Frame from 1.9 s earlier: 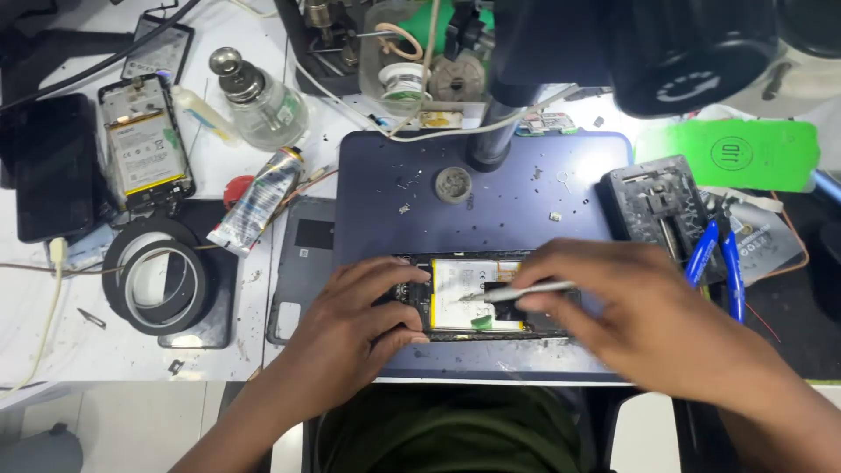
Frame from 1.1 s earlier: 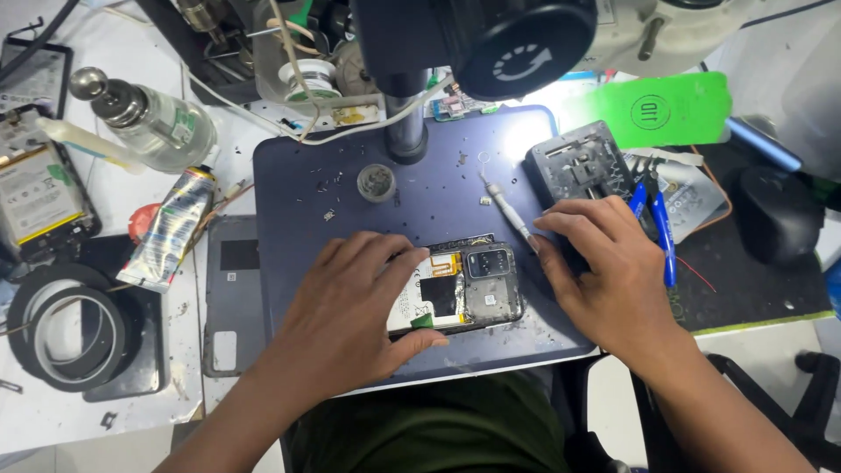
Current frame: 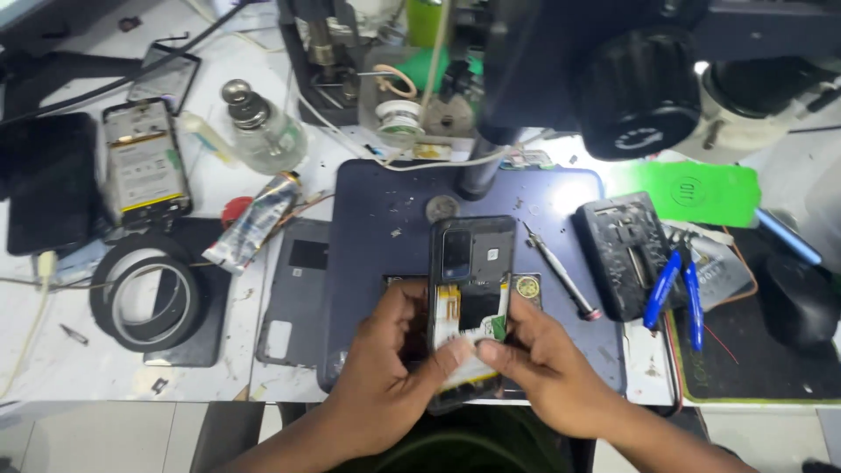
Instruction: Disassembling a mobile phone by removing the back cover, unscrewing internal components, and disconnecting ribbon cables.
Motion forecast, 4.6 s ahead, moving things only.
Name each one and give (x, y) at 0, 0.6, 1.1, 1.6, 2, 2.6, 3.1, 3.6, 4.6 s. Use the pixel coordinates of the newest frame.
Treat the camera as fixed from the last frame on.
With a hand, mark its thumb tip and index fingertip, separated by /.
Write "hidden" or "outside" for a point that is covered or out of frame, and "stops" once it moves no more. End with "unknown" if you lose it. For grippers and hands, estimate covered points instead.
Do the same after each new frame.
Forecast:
opened smartphone with exposed battery and camera module: (469, 310) (426, 283) (398, 262) (399, 262) (389, 263) (386, 270) (389, 284) (408, 309) (463, 317)
left hand: (462, 338)/(450, 296) (450, 326)/(403, 219) (428, 283)/(377, 242) (431, 287)/(372, 251) (440, 297)/(374, 251) (428, 317)/(377, 275) (455, 316)/(385, 277) (466, 338)/(390, 276) (489, 340)/(427, 255)
right hand: (480, 344)/(457, 298) (456, 315)/(447, 292) (478, 335)/(459, 298) (473, 337)/(456, 299) (469, 340)/(460, 309) (444, 319)/(438, 290) (429, 304)/(423, 273) (435, 331)/(411, 275) (519, 356)/(496, 317)

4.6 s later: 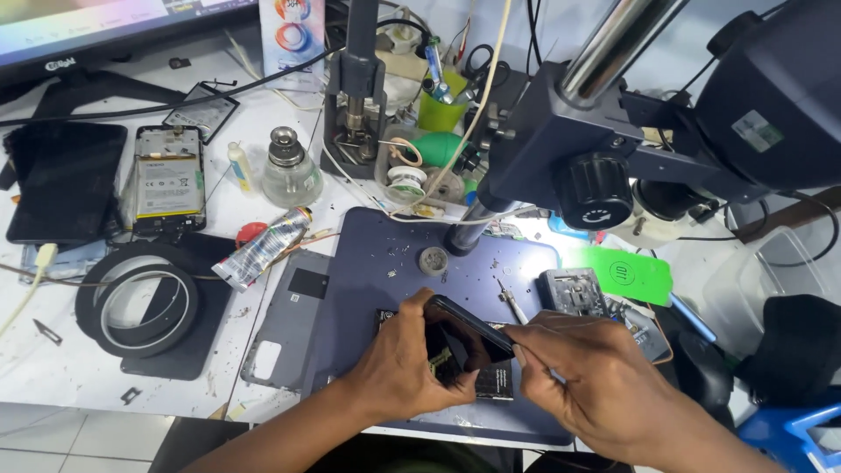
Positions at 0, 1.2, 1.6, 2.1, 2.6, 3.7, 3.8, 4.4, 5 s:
opened smartphone with exposed battery and camera module: (460, 342) (424, 371) (411, 359) (424, 351) stops
slim silver precision tool: (518, 311) hidden (581, 323) (544, 315) (526, 311) (523, 304) (526, 304) (550, 306) (546, 326)
left hand: (473, 372)/(430, 290) (428, 330)/(427, 340) (455, 348)/(460, 326) (470, 391)/(461, 313) (467, 387)/(461, 312) (469, 389)/(461, 314) (469, 390)/(461, 316) (497, 342)/(491, 305) (502, 275)/(507, 280)
right hand: (518, 359)/(496, 335) (553, 322)/(559, 323) (578, 326)/(585, 318) (527, 316)/(537, 317) (512, 316)/(544, 325) (517, 337)/(509, 304) (518, 315)/(511, 310) (549, 324)/(539, 309) (546, 343)/(550, 342)

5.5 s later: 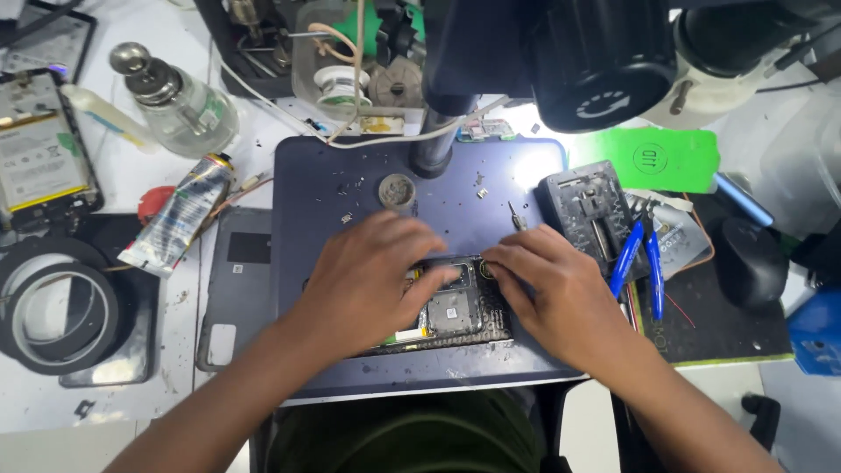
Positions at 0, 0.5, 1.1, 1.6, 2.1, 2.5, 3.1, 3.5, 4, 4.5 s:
blue-handled screwdriver: (742, 200) (742, 200) (733, 181) (837, 226) (546, 286) (574, 311) (510, 306) (533, 312) (497, 296) (493, 293)
left hand: (444, 274)/(445, 253) (457, 350)/(435, 264) (453, 342)/(442, 256) stops
right hand: (493, 265)/(482, 261) (484, 259)/(480, 242) (724, 194)/(724, 178) (831, 272)/(830, 304) (565, 325)/(560, 311) (553, 340)/(559, 338) (529, 356)/(505, 305) (528, 348)/(536, 342) (511, 324)/(489, 273) (509, 322)/(484, 273)

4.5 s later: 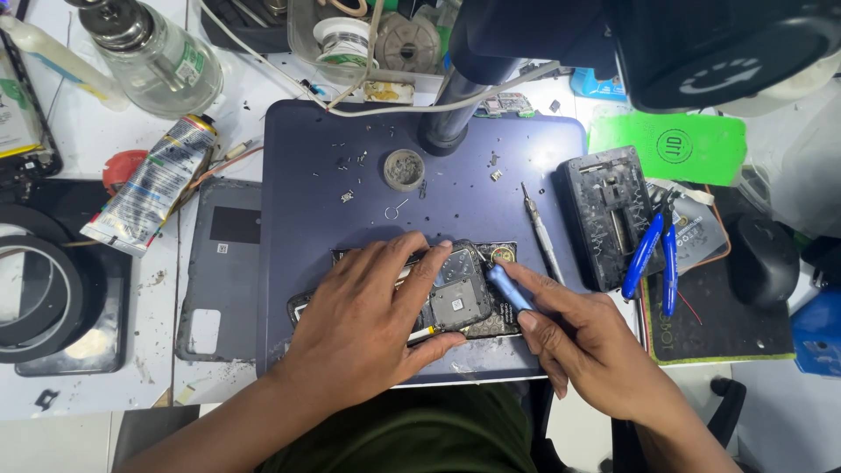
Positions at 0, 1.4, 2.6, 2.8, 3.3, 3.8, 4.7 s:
left hand: (464, 338)/(442, 249) (465, 339)/(443, 248) (451, 346)/(447, 254) stops

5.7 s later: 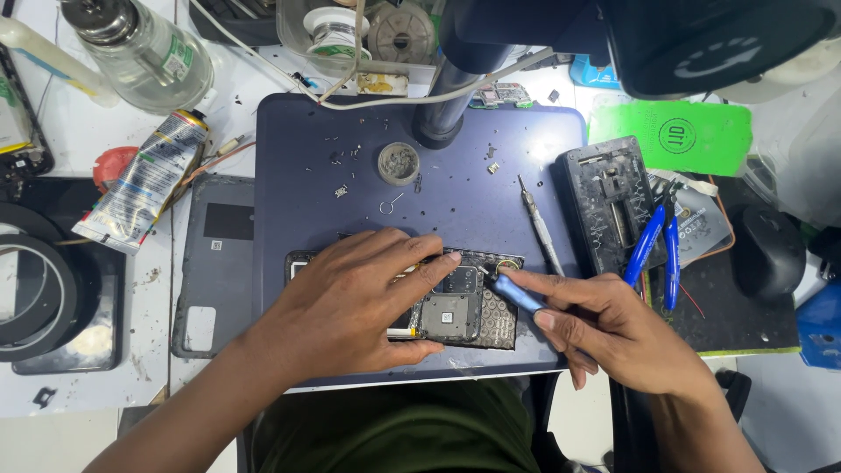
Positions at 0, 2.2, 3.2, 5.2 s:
opened smartphone with exposed battery and camera module: (388, 297) hidden (347, 268) (347, 268)
black patterned screw mat with gold markings: (428, 294) hidden (418, 260) (418, 260)

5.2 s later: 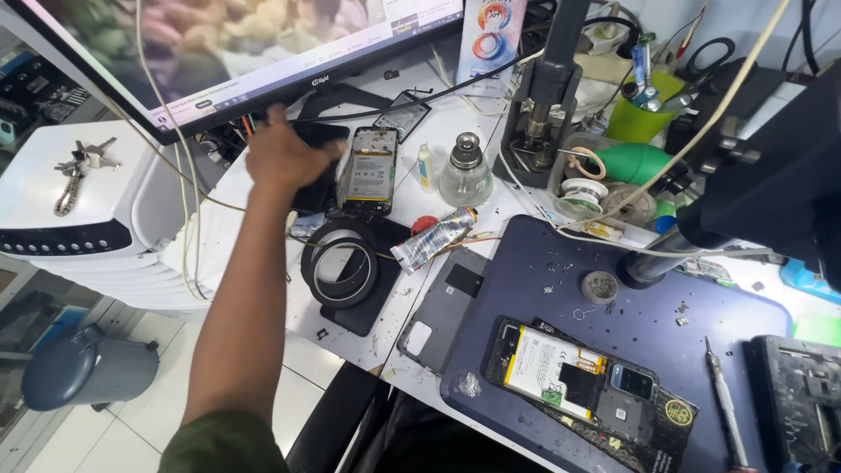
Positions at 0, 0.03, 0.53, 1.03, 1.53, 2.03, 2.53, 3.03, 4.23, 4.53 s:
slim silver precision tool: (727, 410) (727, 410) (727, 410) (727, 410) (727, 410) (727, 410) (731, 400) (766, 436) (734, 395) (731, 398)
black patterned screw mat with gold markings: (605, 405) (605, 405) (605, 405) (605, 405) (605, 405) (605, 405) (605, 405) (597, 394) stops

